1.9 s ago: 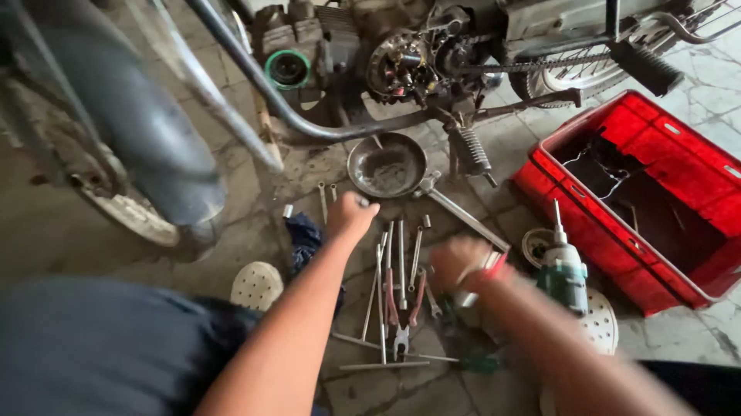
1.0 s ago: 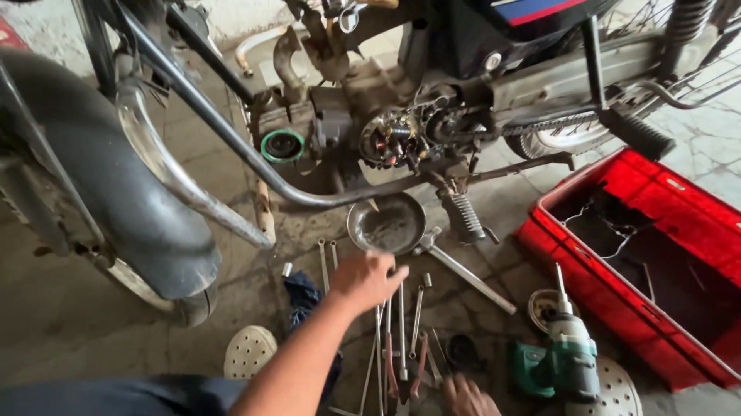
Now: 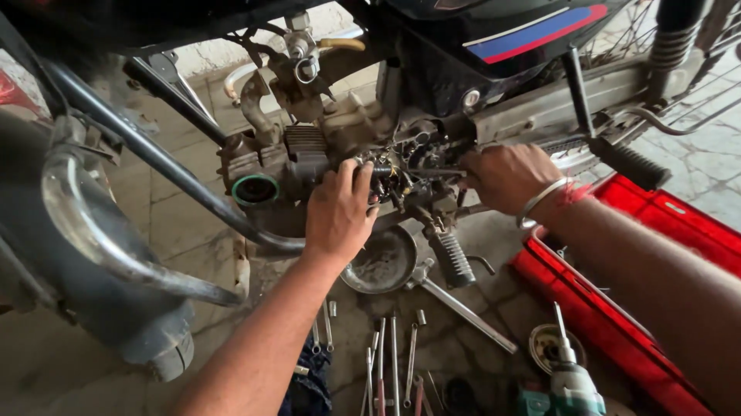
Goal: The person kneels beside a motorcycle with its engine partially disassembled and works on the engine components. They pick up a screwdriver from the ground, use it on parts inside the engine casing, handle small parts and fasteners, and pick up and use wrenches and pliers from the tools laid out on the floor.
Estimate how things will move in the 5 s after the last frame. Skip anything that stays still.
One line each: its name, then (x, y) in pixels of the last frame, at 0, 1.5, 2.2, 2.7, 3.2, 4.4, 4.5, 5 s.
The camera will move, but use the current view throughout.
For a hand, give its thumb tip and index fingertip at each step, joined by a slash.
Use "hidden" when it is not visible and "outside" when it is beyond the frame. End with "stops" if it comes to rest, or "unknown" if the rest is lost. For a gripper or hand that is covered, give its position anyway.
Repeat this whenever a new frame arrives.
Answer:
green-handled screwdriver: (454, 173) (454, 162) (454, 147) (466, 154) (472, 173) (460, 151) (449, 146) (424, 144)
stator coil plate: (380, 176) (383, 177) (386, 182) (389, 185) (388, 181) (396, 192) stops
left hand: (374, 205)/(366, 164) (358, 195)/(368, 157) (364, 191)/(373, 166) (376, 201)/(377, 168) (379, 201)/(379, 168) (376, 219)/(378, 190) (372, 213)/(379, 192) (376, 218)/(380, 193)
right hand: (468, 179)/(478, 174) (457, 161)/(477, 157) (459, 151)/(479, 138) (472, 159)/(489, 148) (472, 182)/(494, 176) (445, 165)/(457, 179) (428, 158)/(438, 173) (404, 157)/(411, 161)

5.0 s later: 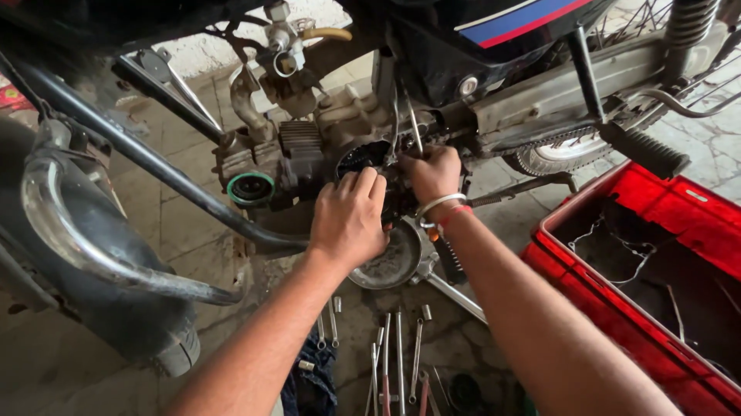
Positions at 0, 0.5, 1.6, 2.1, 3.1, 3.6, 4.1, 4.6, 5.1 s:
green-handled screwdriver: (419, 141) (485, 151) (612, 145) (602, 143) (582, 144) (464, 263) (444, 395) (439, 399) outside
stator coil plate: (395, 194) (429, 205) (470, 200) (470, 176) (456, 176) (439, 185) stops
dark blue rag: (313, 370) (313, 370) (313, 370) (313, 370) (313, 370) (313, 370) (313, 370) (296, 388) (323, 377)
left hand: (371, 218)/(374, 193) (435, 232)/(409, 201) (483, 220)/(452, 194) (483, 204)/(453, 175) (469, 202)/(437, 164) (446, 239)/(420, 197) (323, 372)/(305, 347) (327, 411)/(312, 389) (338, 330)/(339, 322)
right hand: (401, 154)/(408, 158) (460, 170)/(467, 175) (564, 149)/(564, 173) (557, 149)/(557, 171) (544, 146)/(541, 167) (494, 221)/(467, 231) (437, 398)/(447, 413) (431, 403)/(452, 411) (406, 372)/(426, 372)

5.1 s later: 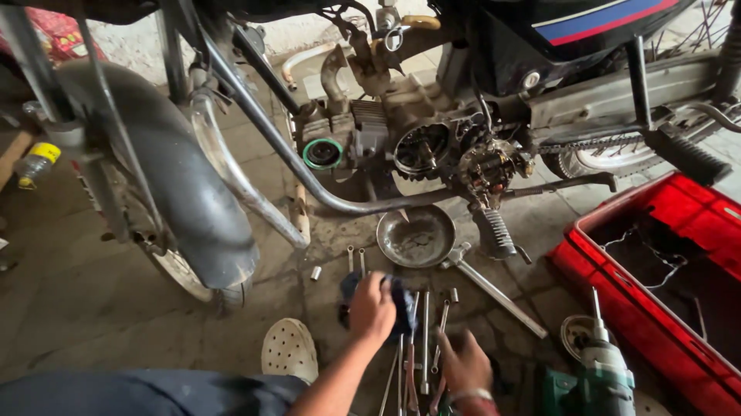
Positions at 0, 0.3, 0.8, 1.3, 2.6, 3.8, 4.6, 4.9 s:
green-handled screwdriver: (456, 376) (452, 384) (443, 400) hidden hidden hidden hidden hidden
dark blue rag: (382, 305) (413, 306) (401, 307) (403, 330) (382, 330) stops
left hand: (384, 282)/(386, 277) (410, 278)/(411, 271) (386, 302)/(389, 297) (381, 313)/(376, 319) (381, 146)/(354, 145) (382, 161)/(355, 152) stops
right hand: (438, 332)/(454, 337) (430, 272)/(409, 278) (405, 300)/(408, 288) (409, 308)/(418, 298) (411, 144)/(421, 137) (405, 144)/(417, 131) stops

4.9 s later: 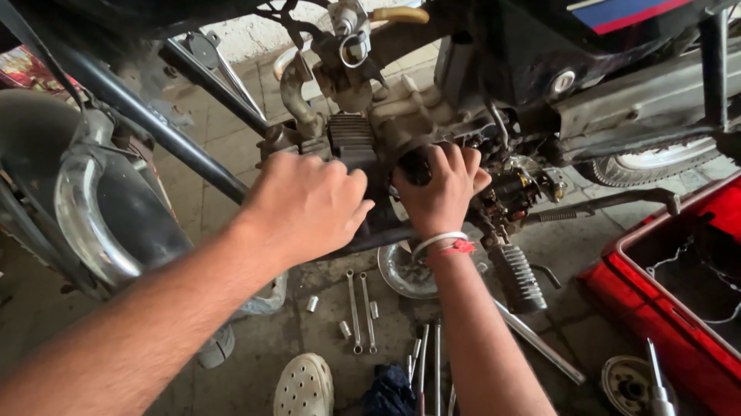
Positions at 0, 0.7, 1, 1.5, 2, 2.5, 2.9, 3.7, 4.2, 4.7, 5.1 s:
left hand: (372, 209)/(331, 204) (372, 230)/(397, 164) (365, 222)/(389, 169) (367, 229)/(390, 168) (367, 214)/(394, 160) (373, 212)/(414, 150) (364, 210)/(403, 148) (379, 181)/(413, 146) (400, 160)/(404, 168) (400, 151)/(432, 115) (410, 171)/(409, 127)
right hand: (398, 172)/(420, 151) (412, 198)/(421, 160) (406, 187)/(414, 156) (413, 185)/(412, 159) (426, 234)/(451, 200) (426, 210)/(461, 151) (431, 213)/(467, 161) (436, 213)/(466, 155) (440, 216)/(470, 156) stops

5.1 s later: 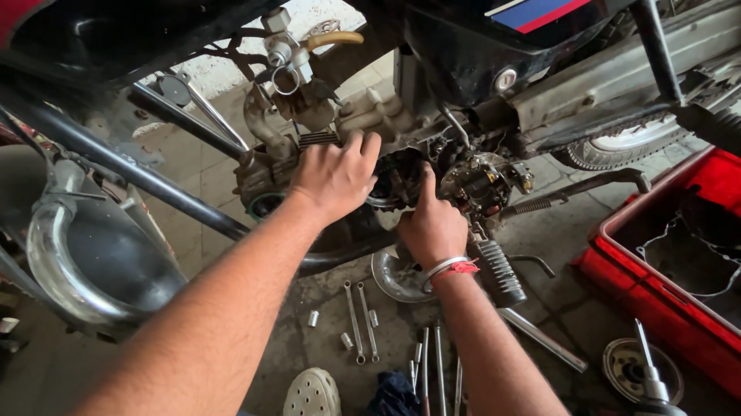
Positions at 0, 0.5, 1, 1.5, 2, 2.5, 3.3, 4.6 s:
left hand: (375, 178)/(368, 137) (366, 162)/(376, 151) (363, 159)/(375, 149) (362, 182)/(356, 143) (342, 190)/(350, 141) (347, 222)/(356, 173) (359, 227)/(356, 174) (351, 235)/(355, 175)
right hand: (410, 219)/(432, 160) (413, 218)/(433, 159) (411, 218)/(432, 160) (380, 190)/(392, 169) (380, 185)/(379, 158) (371, 207)/(370, 173) (368, 179)/(377, 162) (372, 174)/(375, 155)

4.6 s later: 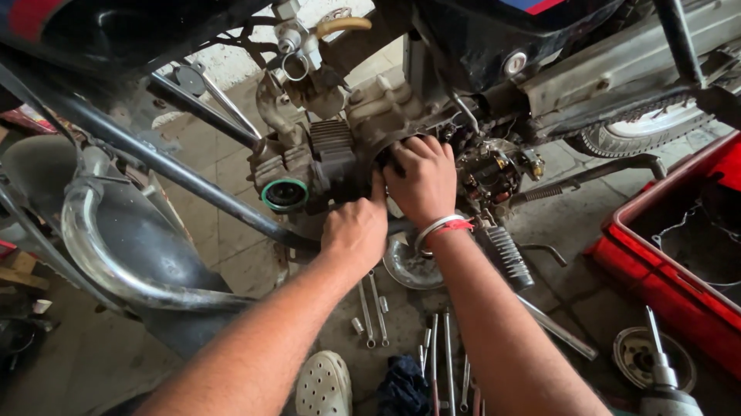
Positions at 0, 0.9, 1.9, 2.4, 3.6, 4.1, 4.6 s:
dark blue rag: (404, 385) (404, 385) (404, 385) (404, 385) (363, 344) (382, 339) (406, 354)
left hand: (367, 230)/(371, 168) (361, 230)/(372, 175) (369, 243)/(371, 230) (382, 186)/(353, 166) (364, 368)/(358, 358) (373, 348)/(367, 339) (395, 347)/(396, 333)
right hand: (390, 167)/(392, 146) (384, 160)/(395, 144) (380, 167)/(396, 144) (399, 259)/(406, 242) outside/(481, 392) outside outside

